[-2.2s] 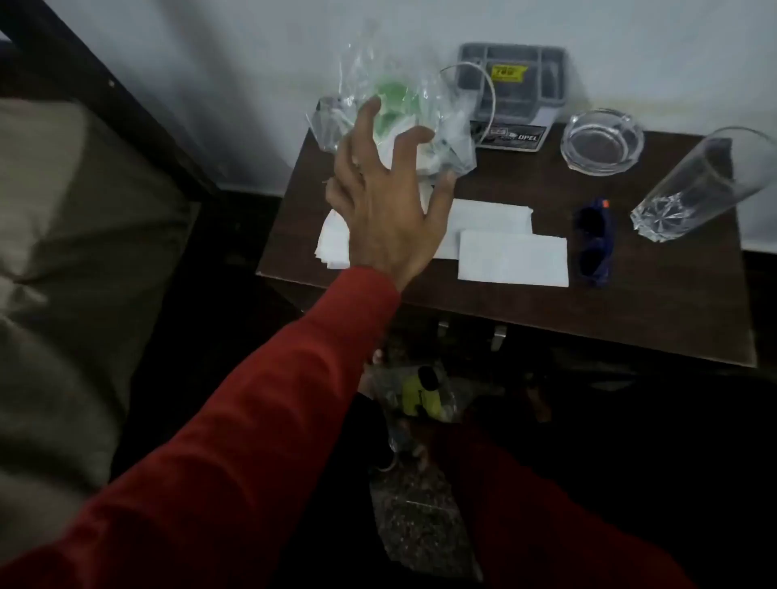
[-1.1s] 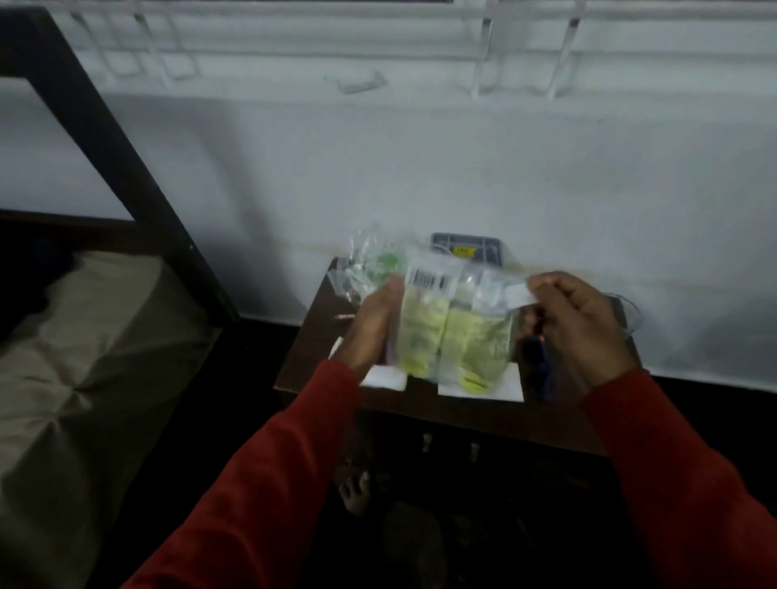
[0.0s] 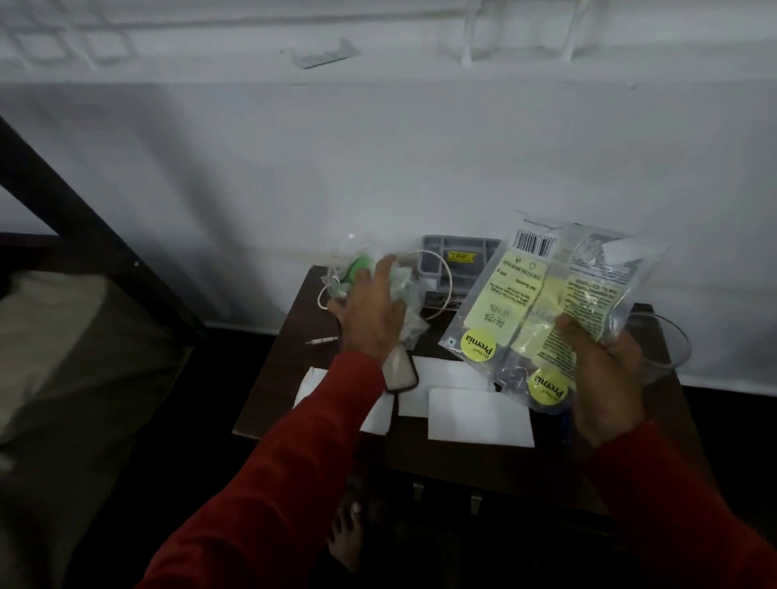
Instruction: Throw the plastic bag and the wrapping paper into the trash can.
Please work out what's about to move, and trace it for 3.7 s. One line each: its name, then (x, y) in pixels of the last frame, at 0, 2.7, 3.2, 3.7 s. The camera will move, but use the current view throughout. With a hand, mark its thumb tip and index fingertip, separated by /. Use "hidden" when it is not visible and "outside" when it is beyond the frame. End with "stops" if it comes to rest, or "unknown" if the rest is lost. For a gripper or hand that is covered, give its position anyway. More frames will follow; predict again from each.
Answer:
clear plastic bag with yellow labels: (544, 310) hidden hidden (701, 501)
crumpled clear and green wrapping: (370, 279) hidden hidden (731, 420)

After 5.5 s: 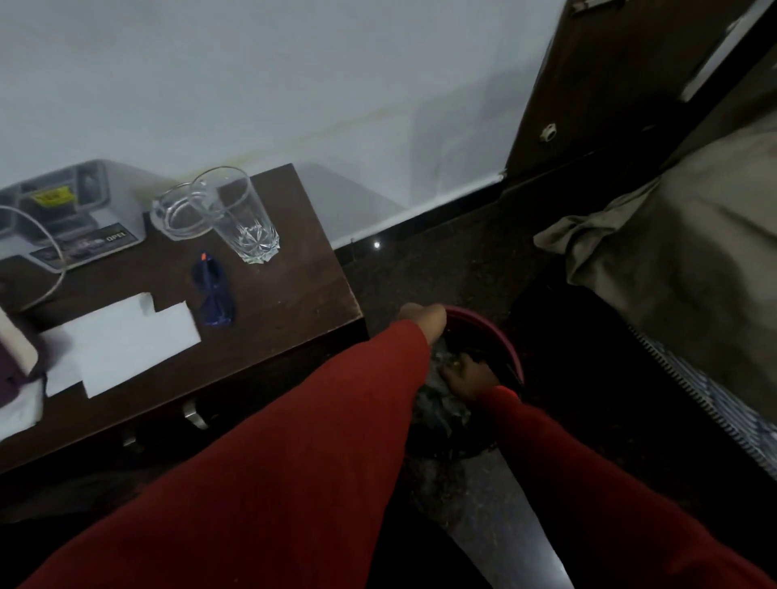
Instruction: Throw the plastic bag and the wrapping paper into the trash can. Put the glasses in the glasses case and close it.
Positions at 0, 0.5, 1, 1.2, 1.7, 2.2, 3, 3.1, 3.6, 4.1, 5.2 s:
clear plastic bag with yellow labels: (439, 383) (449, 368) (449, 368) (449, 368) (449, 368) (449, 368) (449, 368) (449, 368) (449, 368) hidden hidden
blue sunglasses: (214, 290) (214, 290) (214, 290) (214, 290) (214, 290) (214, 290) (214, 290) (214, 290) (214, 290) (214, 290) (203, 267)
black trash can liner: (459, 413) (463, 389) (466, 385) (464, 383) (461, 375) (462, 378) (470, 388) (470, 388) (470, 388) hidden hidden
left hand: (440, 308)/(423, 316) (422, 327)/(424, 331) (409, 334)/(404, 322) (412, 322)/(404, 316) (420, 320)/(400, 306) (429, 301)/(435, 296) (442, 291)/(432, 279) (450, 288)/(444, 274) (366, 238)/(386, 213) (51, 327)/(70, 301) outside
right hand: (440, 367)/(457, 353) (479, 351)/(477, 336) (502, 330)/(503, 316) (498, 329)/(501, 313) (490, 328)/(495, 318) (478, 322)/(482, 311) (492, 313)/(510, 279) (485, 318)/(495, 282) (396, 264)/(399, 216) (125, 298)/(103, 241) (175, 276)/(181, 244)

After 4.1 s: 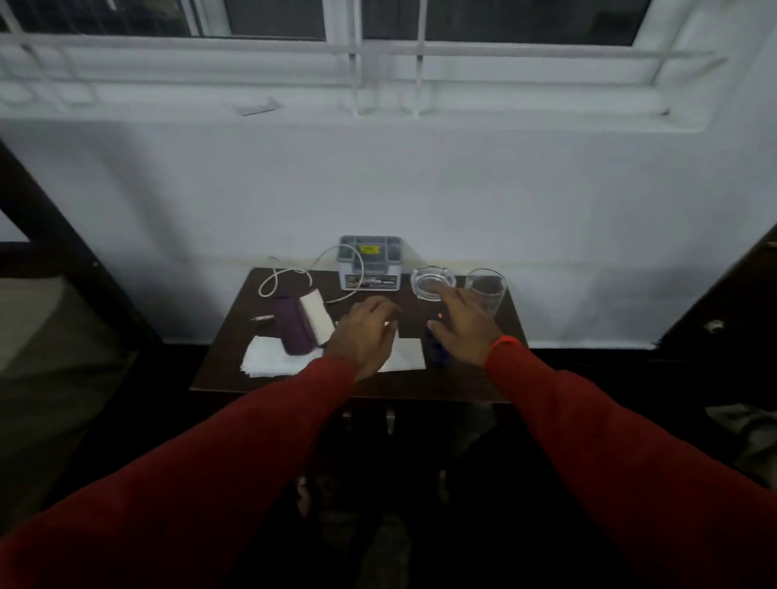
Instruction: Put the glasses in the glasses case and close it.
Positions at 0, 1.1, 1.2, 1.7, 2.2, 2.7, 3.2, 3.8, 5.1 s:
blue sunglasses: (437, 347) (437, 322) (436, 326) (416, 293) (385, 305) (381, 305) hidden hidden hidden
purple glasses case: (303, 322) (307, 323) (311, 322) (336, 315) (373, 320) (369, 311) (367, 304) (351, 305) (366, 303)
left hand: (390, 323)/(398, 313) (299, 330)/(278, 304) (291, 328)/(277, 299) (316, 318)/(323, 297) (365, 328)/(360, 297) (361, 313)/(349, 284) (358, 294)/(346, 286) (352, 298)/(333, 296) (314, 313)/(319, 307)
right hand: (431, 323)/(430, 288) (427, 321)/(435, 303) (426, 332)/(437, 311) (418, 293)/(417, 277) (388, 301)/(386, 291) (394, 288)/(393, 283) (372, 300)/(372, 295) (369, 298)/(379, 286) (386, 316)/(385, 308)

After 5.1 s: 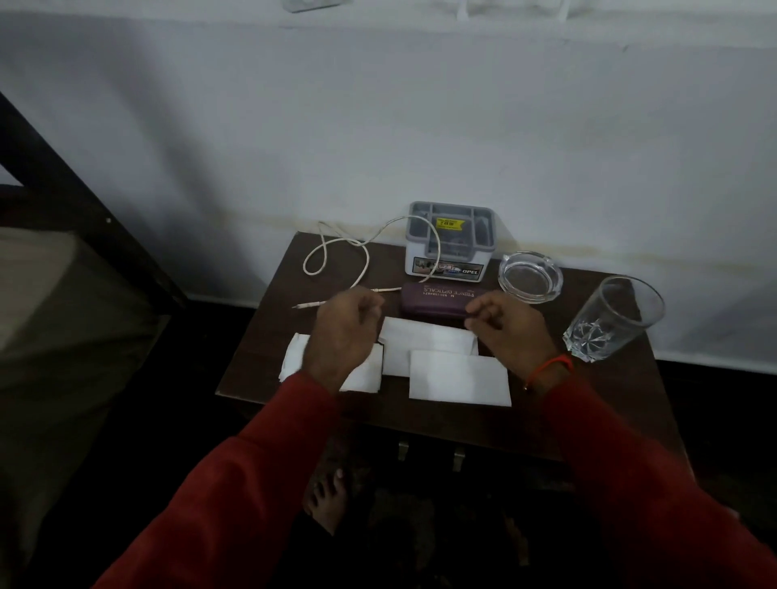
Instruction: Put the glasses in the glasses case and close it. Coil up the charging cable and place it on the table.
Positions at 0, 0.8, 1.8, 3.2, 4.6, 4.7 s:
white charging cable: (362, 248) (353, 231) (462, 6) hidden hidden hidden
left hand: (374, 312)/(380, 303) (304, 224)/(310, 224) unknown
right hand: (469, 324)/(469, 313) (443, 297)/(437, 271) outside unknown

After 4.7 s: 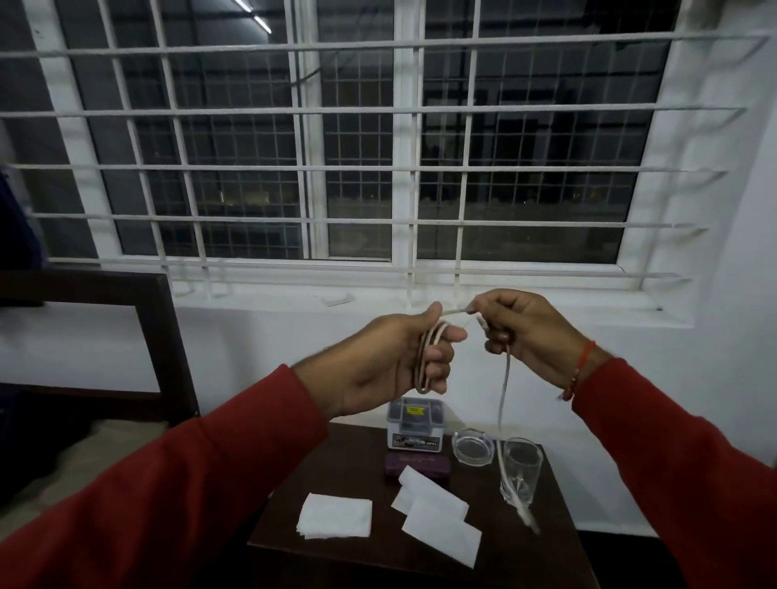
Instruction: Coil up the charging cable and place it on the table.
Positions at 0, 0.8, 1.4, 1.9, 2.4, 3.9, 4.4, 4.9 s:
white charging cable: (437, 340) (444, 335) (443, 321) (430, 363) (443, 400) (426, 500) (413, 500) (421, 495)
left hand: (440, 305)/(463, 342) (441, 291)/(448, 327) (448, 299)/(472, 312) (437, 334)/(450, 360) (438, 368)/(478, 397) (417, 480)/(421, 469) (406, 475)/(414, 475) (422, 485)/(414, 458)
right hand: (477, 301)/(467, 312) (441, 347)/(435, 354) (423, 379)/(423, 397) (438, 392)/(434, 383) (443, 407)/(446, 406) (437, 473)/(435, 484) (425, 485)/(426, 494) (430, 485)/(430, 480)

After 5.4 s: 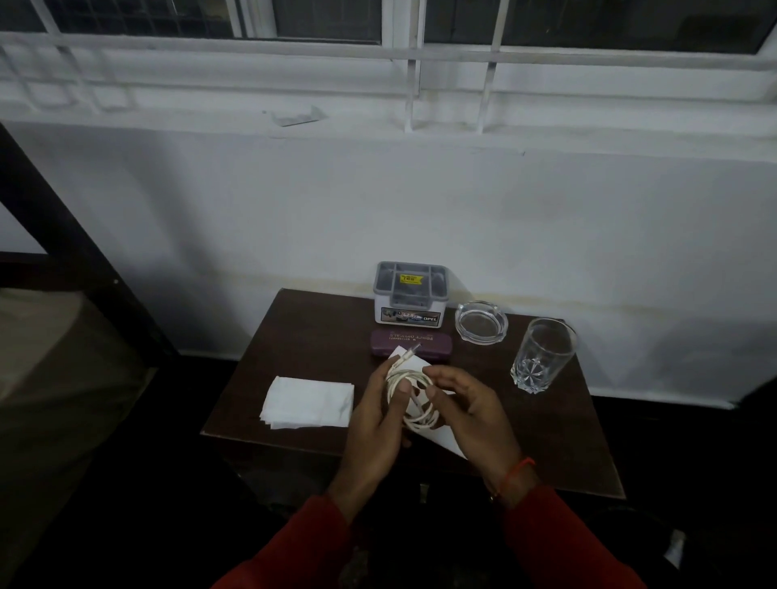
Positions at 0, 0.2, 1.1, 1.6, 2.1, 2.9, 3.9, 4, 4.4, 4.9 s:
white charging cable: (413, 398) (414, 399) (418, 389) (421, 404) (429, 404) (433, 394) (355, 325) (341, 302) (353, 301) (354, 303)
left hand: (402, 379)/(401, 352) (405, 377)/(399, 349) (398, 378)/(400, 361) (398, 378)/(405, 368) (410, 379)/(431, 398) (429, 402)/(417, 373) (341, 326)/(332, 312) (326, 302)/(316, 294) (344, 298)/(334, 292) (333, 317)/(320, 308)
right hand: (429, 390)/(424, 373) (430, 390)/(423, 375) (426, 383)/(431, 370) (424, 397)/(418, 381) (436, 389)/(426, 384) (440, 389)/(435, 375) (447, 363)/(439, 360) (446, 362)/(437, 357) (444, 351)/(435, 348) (458, 356)/(454, 347)

